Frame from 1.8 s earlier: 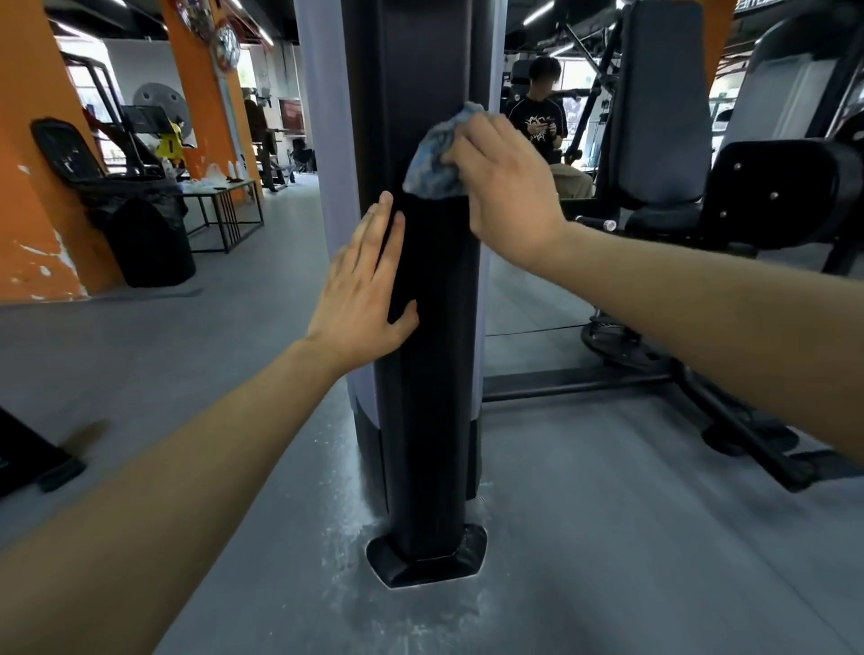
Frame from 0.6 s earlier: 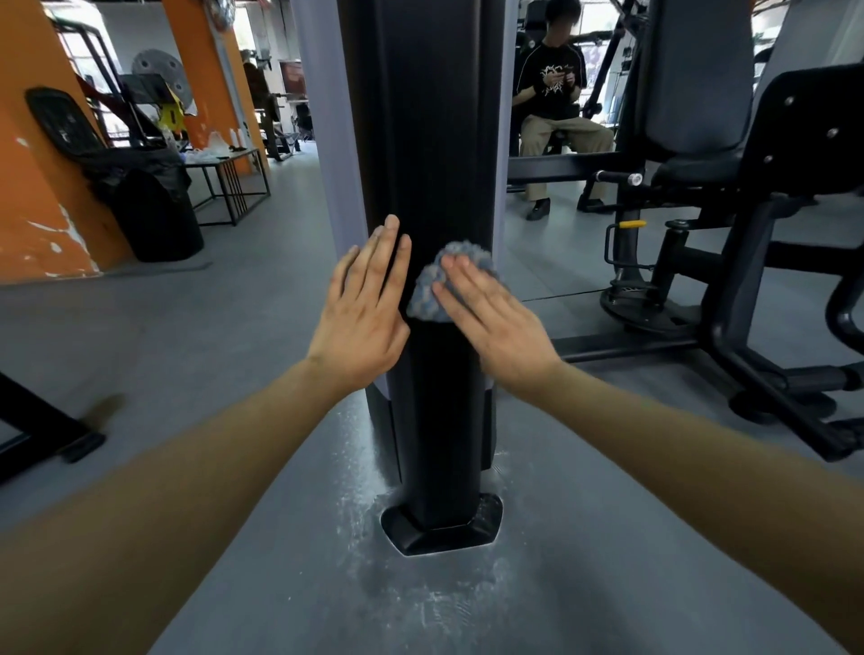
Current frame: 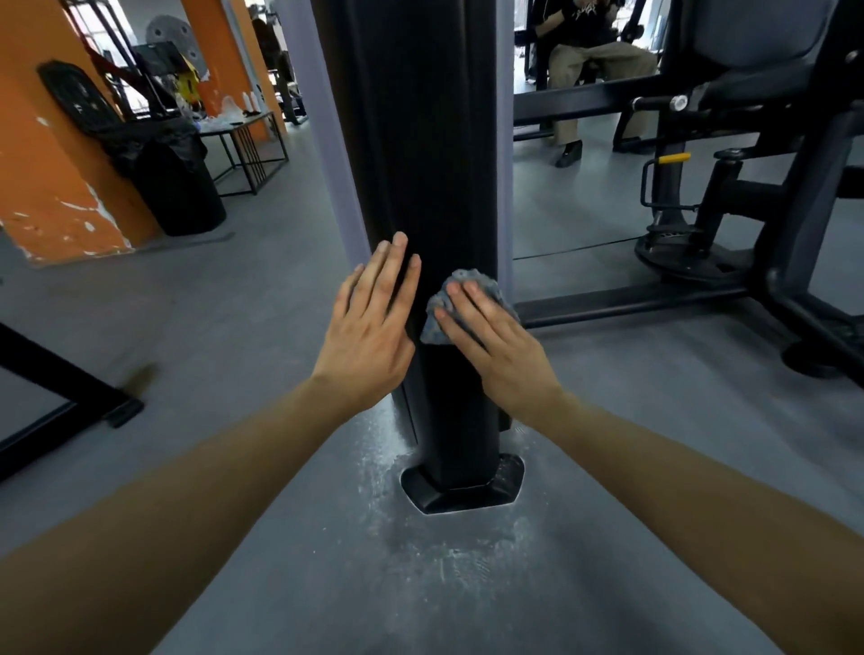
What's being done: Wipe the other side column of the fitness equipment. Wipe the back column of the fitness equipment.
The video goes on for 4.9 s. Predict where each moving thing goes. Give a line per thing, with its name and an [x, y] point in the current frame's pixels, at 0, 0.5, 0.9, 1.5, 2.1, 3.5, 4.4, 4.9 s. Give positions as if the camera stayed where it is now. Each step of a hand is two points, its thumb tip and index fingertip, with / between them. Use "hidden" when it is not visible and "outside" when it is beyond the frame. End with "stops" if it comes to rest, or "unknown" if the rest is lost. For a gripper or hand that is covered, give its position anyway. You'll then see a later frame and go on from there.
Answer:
blue-gray cleaning cloth: [462, 305] [468, 385] [478, 401] [492, 472] [493, 485] [781, 465] [738, 257] outside
left hand: [397, 325]/[407, 256] [413, 399]/[420, 341] [431, 440]/[437, 381] [443, 475]/[444, 419] [455, 500]/[452, 442] [790, 485]/[730, 458] [735, 252]/[733, 231] unknown
right hand: [493, 338]/[448, 301] [487, 413]/[456, 387] [504, 428]/[467, 407] [519, 496]/[478, 484] [514, 514]/[473, 495] [798, 424]/[748, 428] [737, 267]/[726, 241] unknown

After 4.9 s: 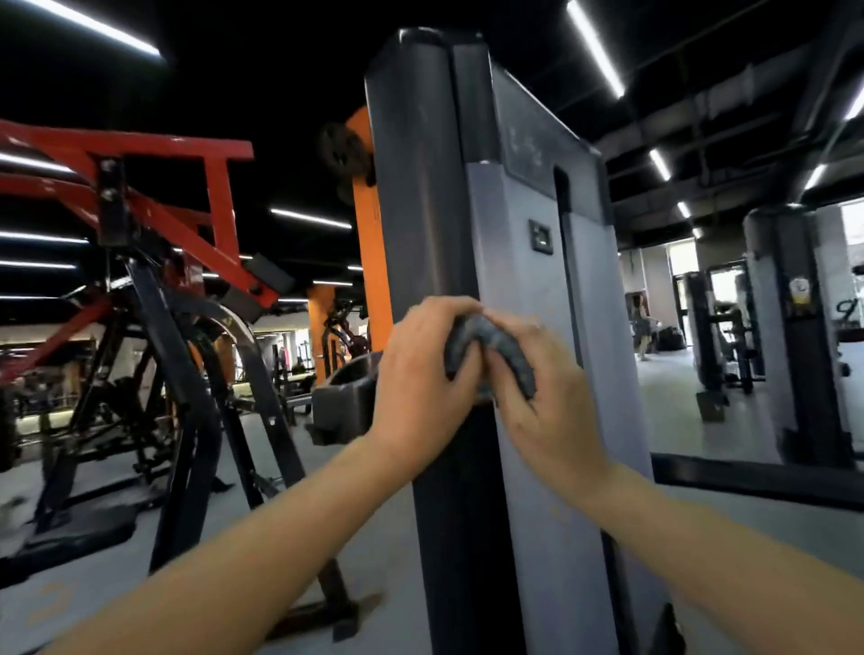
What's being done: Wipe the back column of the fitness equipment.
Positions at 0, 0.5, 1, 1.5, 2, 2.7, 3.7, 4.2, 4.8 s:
blue-gray cleaning cloth: [487, 346] [488, 133] [418, 46] [415, 39] [401, 32] [425, 68] [437, 220] [426, 170] [438, 155]
left hand: [471, 350]/[477, 315] [459, 184]/[420, 117] [448, 219]/[414, 124] [445, 218]/[412, 129] [444, 221]/[412, 136] [455, 258]/[417, 182] [449, 301]/[418, 230] [444, 313]/[417, 232] [444, 315]/[411, 243]
right hand: [496, 356]/[490, 318] [509, 125]/[498, 99] [438, 77]/[420, 73] [441, 49]/[420, 43] [420, 34]/[414, 51] [440, 74]/[429, 81] [458, 223]/[440, 217] [445, 174]/[435, 172] [460, 158]/[443, 157]

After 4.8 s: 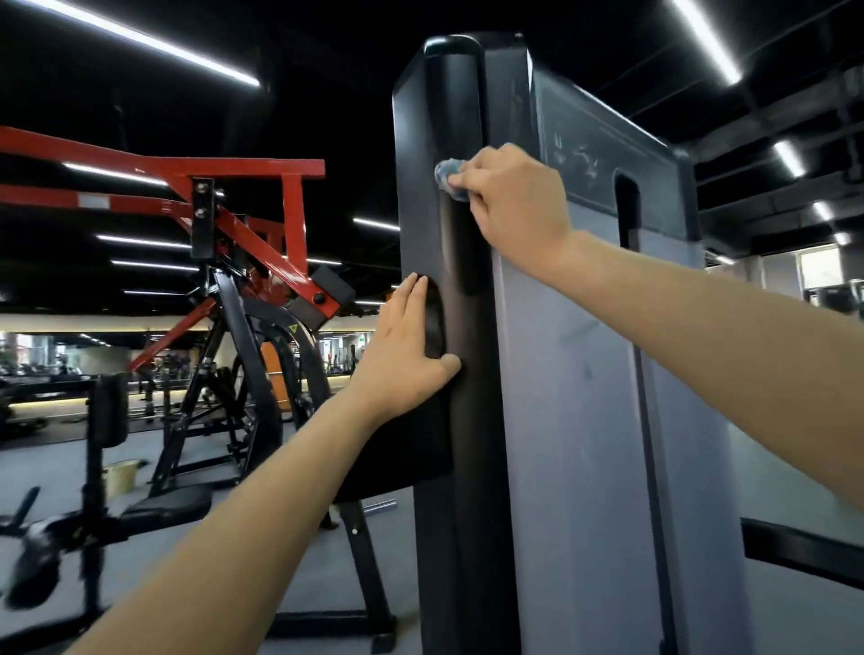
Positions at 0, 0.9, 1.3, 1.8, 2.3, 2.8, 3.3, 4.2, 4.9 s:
blue-gray cleaning cloth: [452, 178] [455, 308] [449, 248] [459, 322] [483, 405] [463, 344] [461, 375] [483, 484] [470, 552]
left hand: [454, 359]/[423, 276] [439, 426]/[433, 313] [449, 424]/[438, 325] [454, 458]/[432, 375] [449, 470]/[441, 400] [402, 485]/[433, 412] [419, 504]/[418, 435] outside/[446, 588] outside
right hand: [477, 181]/[460, 180] [483, 323]/[456, 314] [483, 258]/[461, 250] [482, 339]/[460, 322] [493, 422]/[471, 407] [480, 353]/[458, 341] [490, 375]/[465, 365] [503, 502]/[476, 490] [497, 572]/[465, 556]

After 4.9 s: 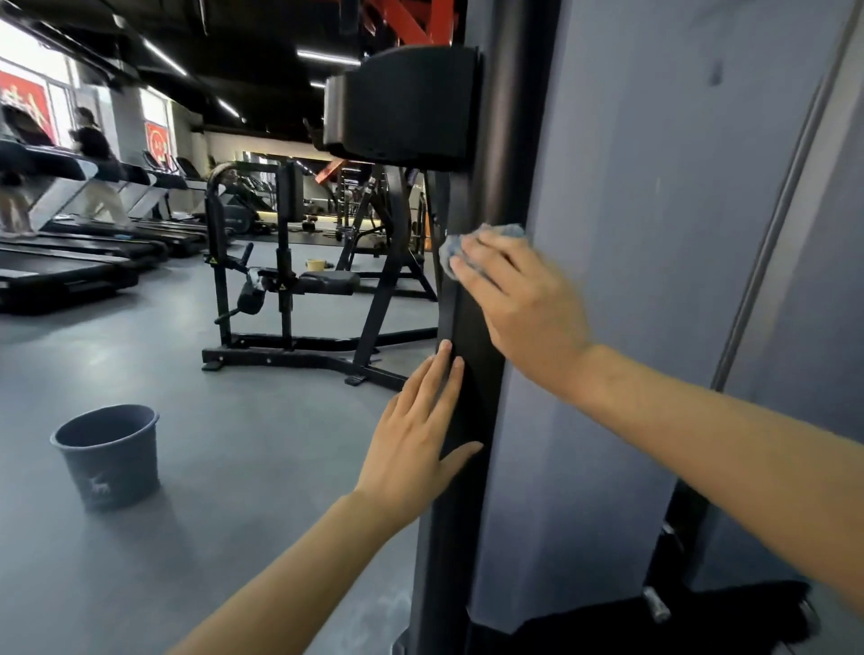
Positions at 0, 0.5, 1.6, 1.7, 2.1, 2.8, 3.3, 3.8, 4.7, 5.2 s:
blue-gray cleaning cloth: [473, 246] [478, 224] [459, 430] [458, 377] [454, 423] [454, 483] [452, 461] [447, 496] [436, 575] outside
left hand: [477, 440]/[454, 360] [462, 483]/[446, 402] [447, 525]/[434, 440] [447, 523]/[435, 440] [440, 524]/[434, 448] [437, 561]/[426, 474] [432, 575]/[426, 487] [408, 633]/[414, 534] outside/[413, 615] outside
right hand: [496, 272]/[467, 249] [515, 236]/[489, 215] [493, 445]/[460, 425] [500, 392]/[468, 368] [488, 462]/[449, 421] [483, 523]/[455, 482] [483, 499]/[454, 460] [493, 522]/[457, 489] [474, 608]/[440, 572] outside

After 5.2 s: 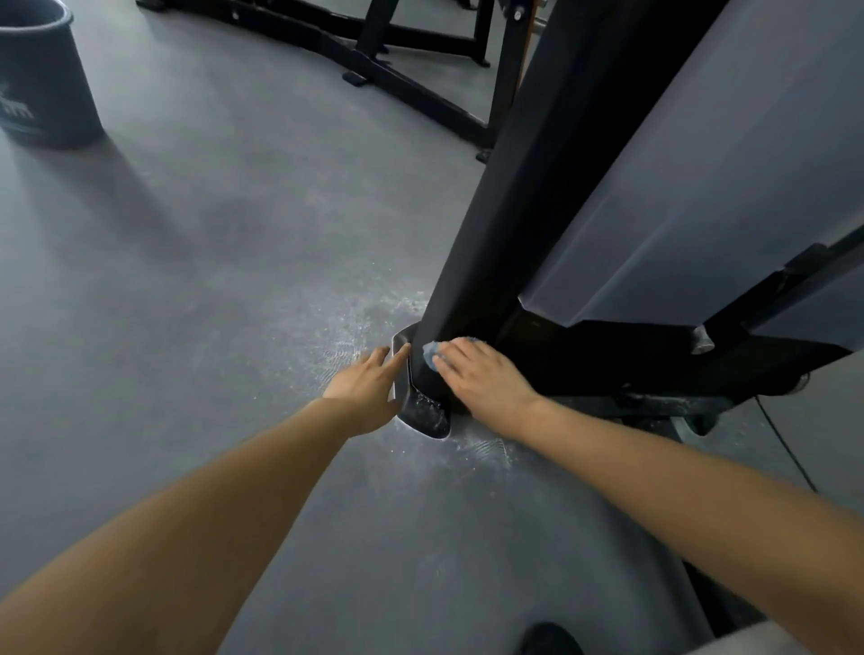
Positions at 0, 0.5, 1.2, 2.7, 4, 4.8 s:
blue-gray cleaning cloth: [435, 354] [429, 370] [404, 385] [407, 395] [451, 405] [447, 411]
left hand: [401, 398]/[407, 340] [410, 404]/[412, 363] [378, 432]/[384, 386] [369, 409]/[387, 408] [415, 427]/[421, 401] [417, 433]/[419, 409]
right hand: [466, 376]/[446, 349] [457, 407]/[439, 372] [415, 431]/[403, 395] [412, 427]/[397, 410] [451, 405]/[449, 411] [444, 417]/[453, 406]

